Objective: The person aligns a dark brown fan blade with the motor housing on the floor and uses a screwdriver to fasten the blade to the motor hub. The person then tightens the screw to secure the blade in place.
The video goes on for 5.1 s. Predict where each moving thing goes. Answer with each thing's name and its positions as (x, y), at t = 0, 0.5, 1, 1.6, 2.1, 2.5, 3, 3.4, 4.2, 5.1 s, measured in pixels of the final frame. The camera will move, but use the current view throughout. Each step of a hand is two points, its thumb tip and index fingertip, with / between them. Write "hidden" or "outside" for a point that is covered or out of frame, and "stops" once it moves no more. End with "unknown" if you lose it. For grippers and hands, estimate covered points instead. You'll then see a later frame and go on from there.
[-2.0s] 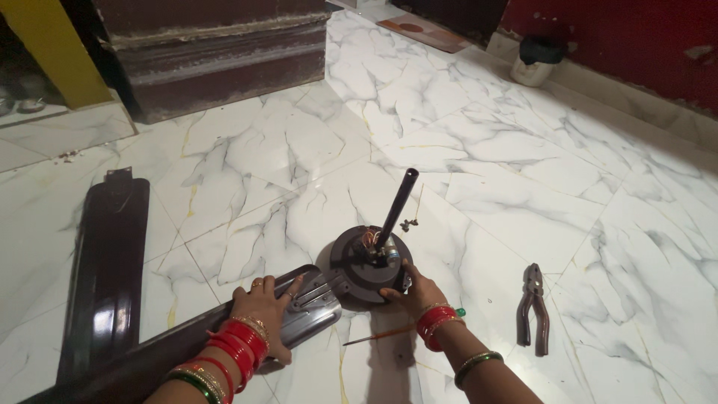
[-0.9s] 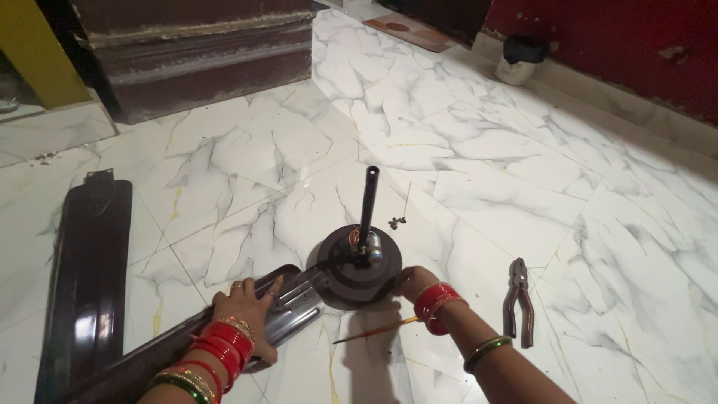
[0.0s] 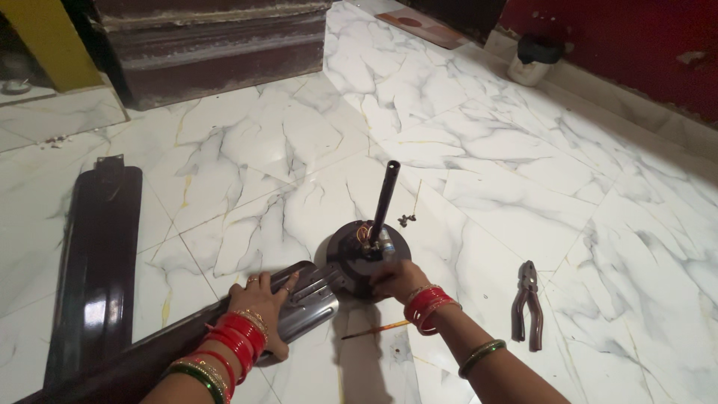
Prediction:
right hand: (381, 289)/(375, 282) (380, 290)/(376, 283) (382, 290)/(376, 283) (380, 289)/(378, 281) (379, 290)/(374, 282) (380, 291)/(376, 282) (369, 294)/(364, 286) (365, 281)/(355, 269) (373, 288)/(370, 283) (399, 286)/(390, 280)

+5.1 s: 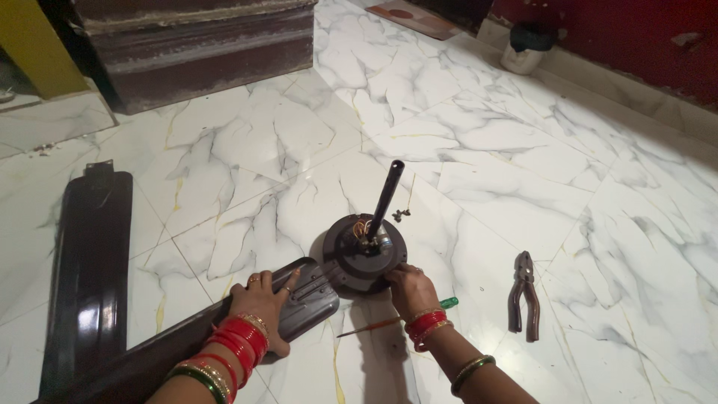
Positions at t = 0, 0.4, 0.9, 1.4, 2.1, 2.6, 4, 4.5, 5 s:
right hand: (395, 281)/(385, 275) (394, 281)/(385, 276) (395, 282)/(385, 277) (394, 282)/(383, 277) (378, 278)/(378, 272) (373, 278)/(366, 270) (373, 278)/(367, 272) (364, 272)/(362, 262) (344, 274)/(339, 270)

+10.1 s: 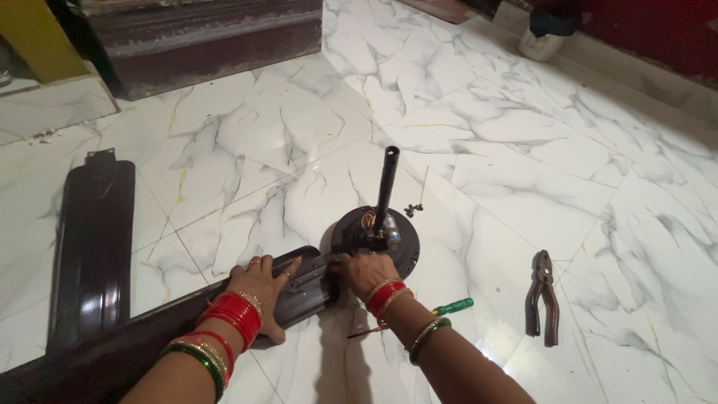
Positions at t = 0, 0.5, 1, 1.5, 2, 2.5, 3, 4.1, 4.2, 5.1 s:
right hand: (337, 266)/(348, 264) (334, 268)/(353, 262) (346, 268)/(347, 262) (349, 272)/(345, 260) (339, 270)/(342, 266) (336, 272)/(348, 260) (356, 273)/(342, 255) (342, 270)/(340, 258) (333, 267)/(342, 259) (348, 271)/(349, 260)

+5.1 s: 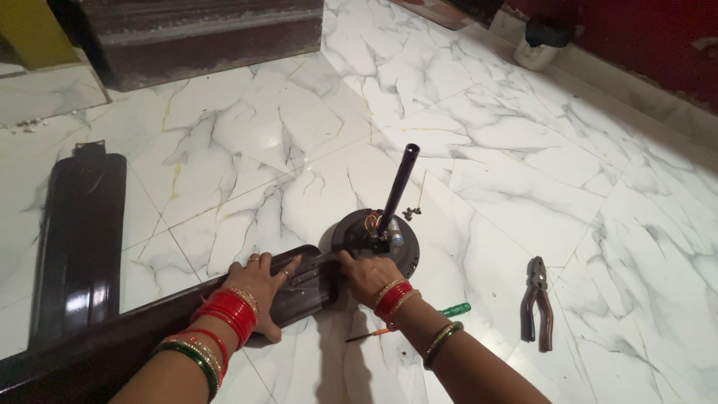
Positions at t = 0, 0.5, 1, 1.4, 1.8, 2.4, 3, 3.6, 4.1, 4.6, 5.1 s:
green-handled screwdriver: (407, 324) (407, 324) (407, 324) (407, 324) (406, 331) (410, 294) (404, 281) (393, 279) (399, 252) (406, 252) (397, 258)
left hand: (270, 340)/(295, 256) (270, 343)/(295, 256) (273, 344)/(294, 258) (282, 347)/(295, 257) (276, 351)/(293, 260) (279, 350)/(295, 259) stops
right hand: (347, 273)/(348, 261) (346, 276)/(345, 262) (342, 269)/(350, 263) (401, 304)/(405, 289) (432, 316)/(429, 312) (435, 293)/(434, 289) (424, 296)/(423, 278) (413, 288)/(410, 280) (423, 248)/(417, 235) (424, 247)/(419, 235) (416, 252)/(409, 243)

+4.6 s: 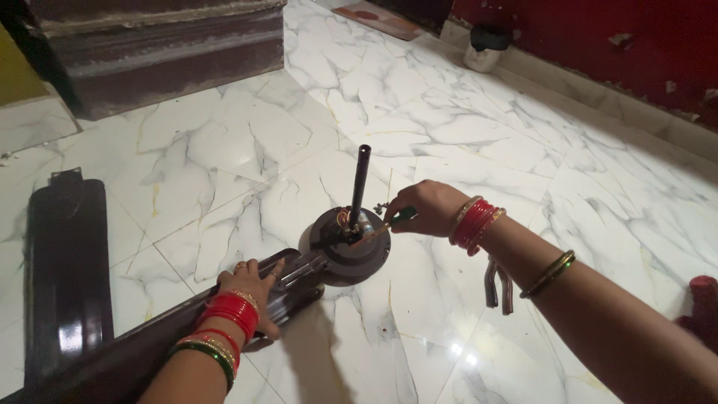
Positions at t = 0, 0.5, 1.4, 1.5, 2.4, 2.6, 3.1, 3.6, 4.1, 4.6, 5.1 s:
dark brown fan blade: (175, 324) (175, 324) (177, 327) (178, 325) (177, 324) (179, 322) (181, 319) (181, 318) stops
green-handled screwdriver: (377, 232) (369, 238) (339, 236) (340, 236) (336, 235) (329, 235) (341, 232) (344, 231) (343, 238) (334, 247) hidden
right hand: (393, 229)/(388, 220) (386, 234)/(380, 227) (343, 223)/(341, 218) (347, 228)/(350, 224) (343, 223)/(320, 201) (332, 224)/(326, 212) (357, 227)/(335, 202) (354, 222)/(354, 209) (348, 225)/(350, 213) (326, 232)/(336, 222) (342, 247)/(332, 214)

